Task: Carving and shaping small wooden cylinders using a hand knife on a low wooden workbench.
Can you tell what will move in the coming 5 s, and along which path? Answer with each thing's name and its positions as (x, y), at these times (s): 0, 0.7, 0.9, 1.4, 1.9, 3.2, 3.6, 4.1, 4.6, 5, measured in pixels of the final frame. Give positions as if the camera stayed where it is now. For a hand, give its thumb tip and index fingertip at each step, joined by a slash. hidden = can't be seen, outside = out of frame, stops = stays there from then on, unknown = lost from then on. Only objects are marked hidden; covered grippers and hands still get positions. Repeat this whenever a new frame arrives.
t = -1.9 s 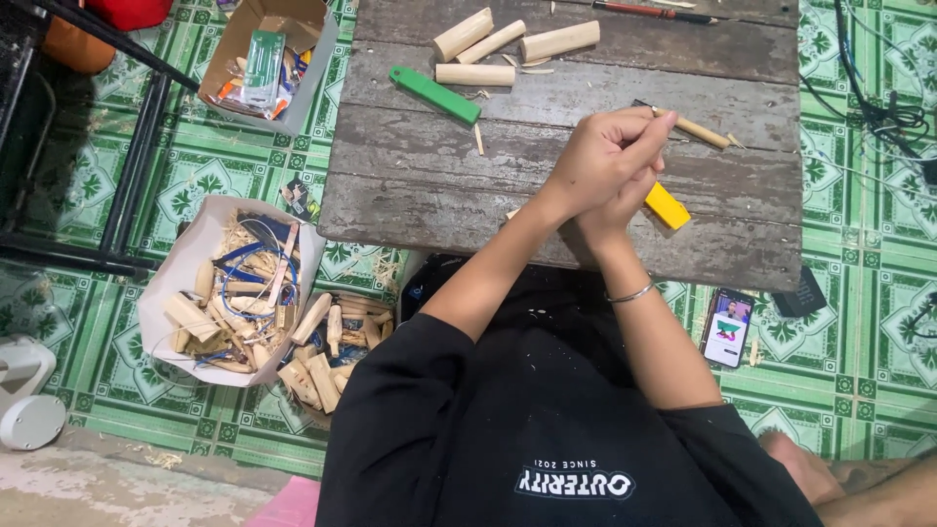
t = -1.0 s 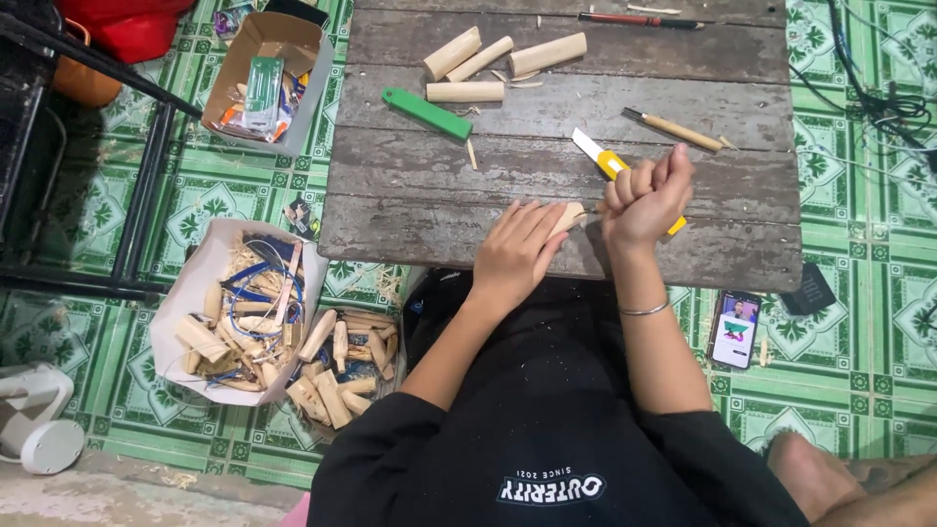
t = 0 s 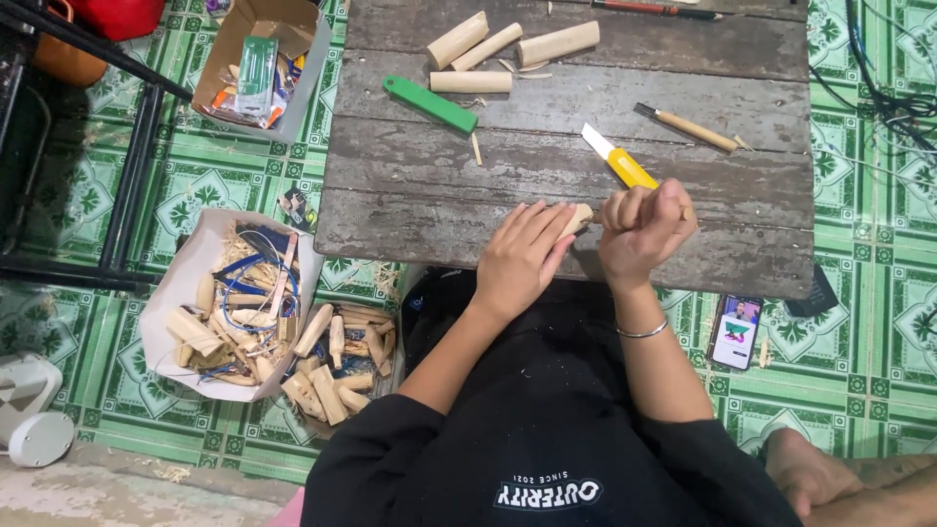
pale wooden cylinder piece: (571, 222) (573, 219) (572, 220) (562, 228) (535, 234) (568, 227) stops
wooden-handled flat chisel: (597, 221) (628, 218) (638, 217) (662, 214) hidden (602, 223) (605, 224) (601, 222) hidden hidden
left hand: (573, 237)/(574, 207) (574, 238)/(574, 208) (575, 238)/(574, 208) (574, 240)/(581, 186) (697, 190)/(677, 232) (568, 247)/(578, 212) stops
right hand: (676, 186)/(649, 217) (662, 200)/(635, 233) (660, 204)/(633, 234) (654, 184)/(623, 217) (646, 176)/(622, 202) (695, 171)/(664, 209) (696, 176)/(669, 214) (692, 179)/(664, 215) (672, 190)/(643, 223) (639, 179)/(621, 209)

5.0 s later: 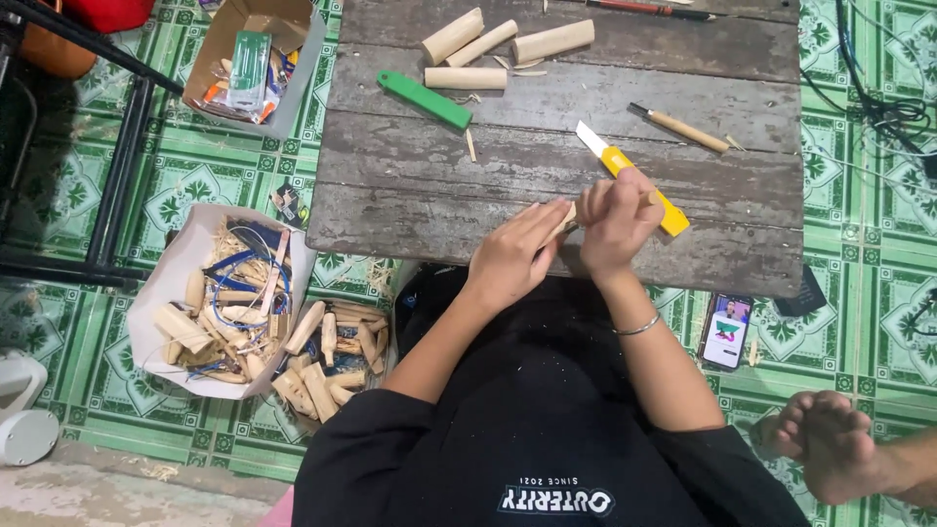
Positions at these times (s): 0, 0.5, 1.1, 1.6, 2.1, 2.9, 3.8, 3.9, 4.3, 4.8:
pale wooden cylinder piece: (561, 220) (543, 224) (520, 231) (548, 231) (599, 209) stops
wooden-handled carving tool with metal collar: (681, 127) (681, 127) (681, 127) (681, 127) (681, 127) (668, 102) (634, 153) (696, 136) (620, 163) (638, 150)
left hand: (556, 240)/(569, 210) (663, 211)/(639, 208) (669, 171)/(647, 216) (565, 255)/(553, 179) (589, 227)/(596, 147) (596, 202)/(563, 231) (582, 208)/(555, 227) (583, 207)/(556, 228) (588, 205)/(559, 226) (601, 198)/(557, 223)
right hand: (629, 173)/(611, 203) (613, 169)/(589, 206) (605, 172)/(572, 199) (608, 149)/(582, 186) (625, 175)/(584, 168) (584, 101)/(643, 153) (579, 127)/(628, 192) (601, 112)/(656, 189) (579, 128)/(630, 196) (596, 118)/(643, 180)

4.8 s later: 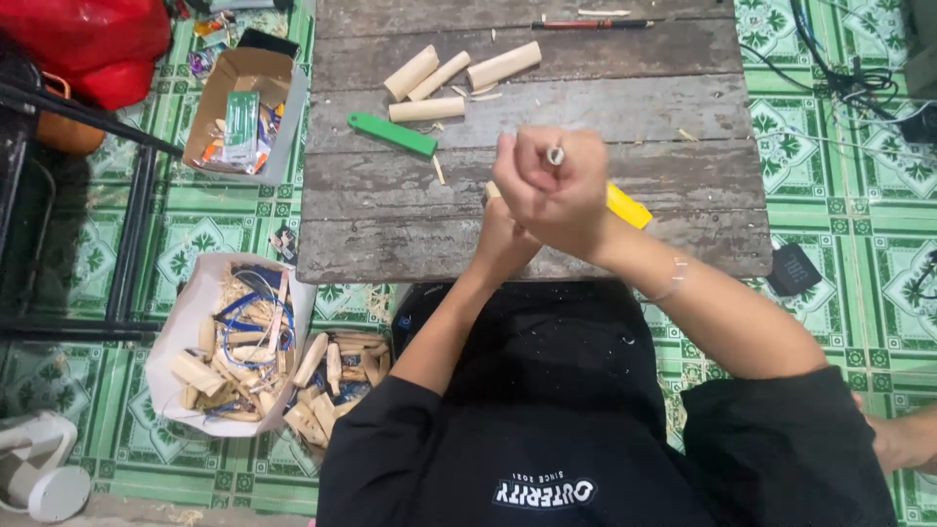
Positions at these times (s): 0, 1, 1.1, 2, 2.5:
wooden-handled carving tool with metal collar: (555, 155) (540, 142) (562, 135) (587, 108) (581, 125)
left hand: (556, 204)/(518, 231) (536, 209)/(507, 224) (542, 208)/(515, 225) (521, 191)/(517, 182) (508, 200)/(520, 186)
right hand: (519, 133)/(565, 181) (553, 121)/(537, 126) (498, 122)/(554, 182) (563, 88)/(524, 98) (534, 117)/(520, 140)

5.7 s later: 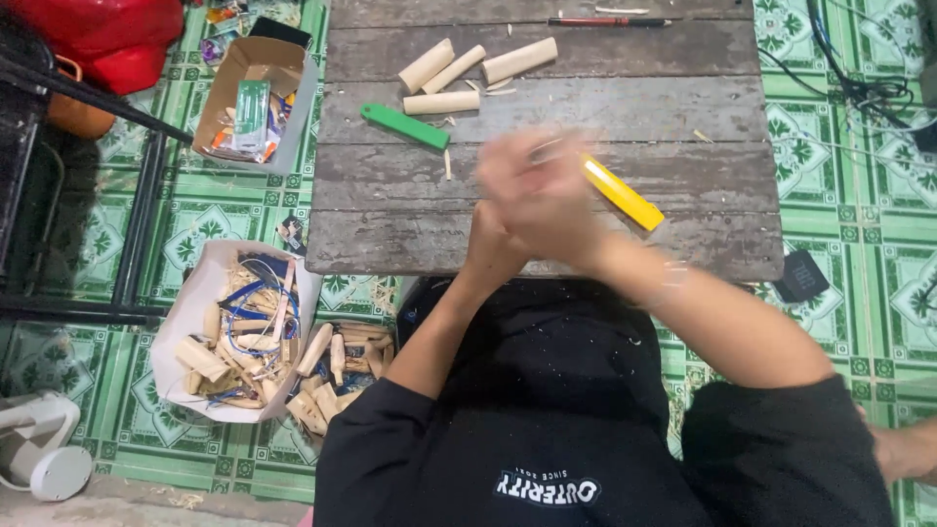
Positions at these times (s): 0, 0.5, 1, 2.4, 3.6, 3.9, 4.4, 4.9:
pale wooden cylinder piece: (535, 224) (535, 224) hidden (515, 228) (524, 227) (527, 239) (529, 235) (528, 214)
wooden-handled flat chisel: hidden (518, 210) hidden (569, 194) (551, 197) (539, 208) (554, 199) (698, 229)
wooden-handled carving tool with metal collar: (543, 152) (669, 109) (528, 163) (610, 158) stops
right hand: (523, 152)/(537, 142) (535, 160)/(538, 168) (472, 163)/(526, 202) (559, 190)/(545, 194) (517, 185)/(544, 231) (505, 197)/(526, 238) (525, 187)/(538, 230) (864, 287)/(814, 269)

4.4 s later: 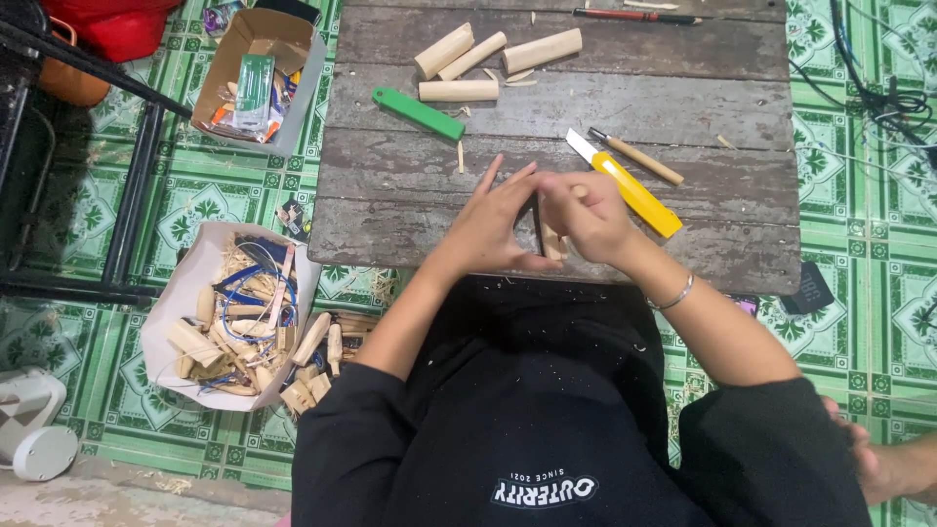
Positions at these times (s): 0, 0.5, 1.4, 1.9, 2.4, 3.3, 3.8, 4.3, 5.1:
pale wooden cylinder piece: (550, 231) (547, 209) (552, 215) (552, 214) (551, 214) (532, 184) (532, 184) (542, 201) (559, 229)
wooden-handled flat chisel: (577, 195) (731, 236) (606, 218) (606, 218) (608, 210) hidden hidden hidden (609, 250)
left hand: (568, 276)/(560, 181) (574, 257)/(535, 169) (572, 265)/(540, 171) (574, 265)/(539, 170) (574, 264)/(540, 171) (658, 193)/(664, 184) (633, 168)/(629, 208) (633, 176)/(628, 208) (576, 279)/(548, 189)
right hand: (548, 181)/(557, 226) (904, 308)/(857, 287) (637, 178)/(626, 228) (641, 172)/(628, 227) (620, 167)/(613, 221) (590, 173)/(577, 191) (597, 174)/(577, 184) (579, 170)/(572, 190) (682, 246)/(635, 267)

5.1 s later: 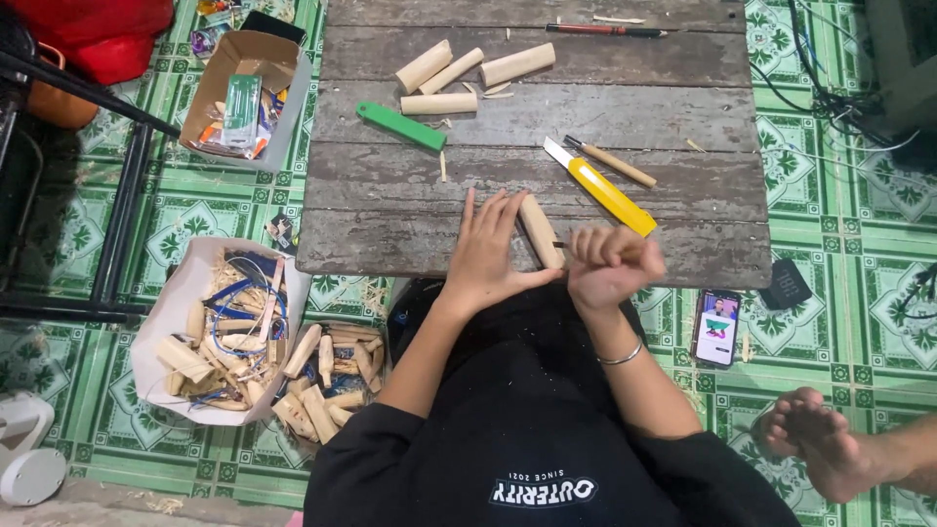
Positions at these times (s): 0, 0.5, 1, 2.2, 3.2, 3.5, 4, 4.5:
pale wooden cylinder piece: (540, 231) (542, 239) (541, 238) (541, 237) (535, 230) (536, 229) (533, 261) (533, 261)
wooden-handled flat chisel: (589, 249) (596, 254) (604, 260) (607, 259) (565, 226) (564, 222) (556, 190) (558, 222)
wooden-handled carving tool with metal collar: (612, 161) (612, 161) (612, 161) (612, 161) (612, 161) (612, 161) (612, 161) (617, 115)
left hand: (559, 279)/(528, 193) (557, 286)/(527, 200) (553, 289)/(531, 197) (553, 288)/(533, 196) (551, 279)/(524, 194) (554, 285)/(524, 189) (564, 204)/(582, 208) (586, 224)/(552, 249)
right hand: (657, 242)/(615, 265) (704, 281)/(665, 274) (683, 266)/(630, 280) (664, 254)/(618, 275) (601, 176)/(578, 224) (582, 174)/(565, 223) (564, 239)/(548, 214) (624, 141)/(627, 133)

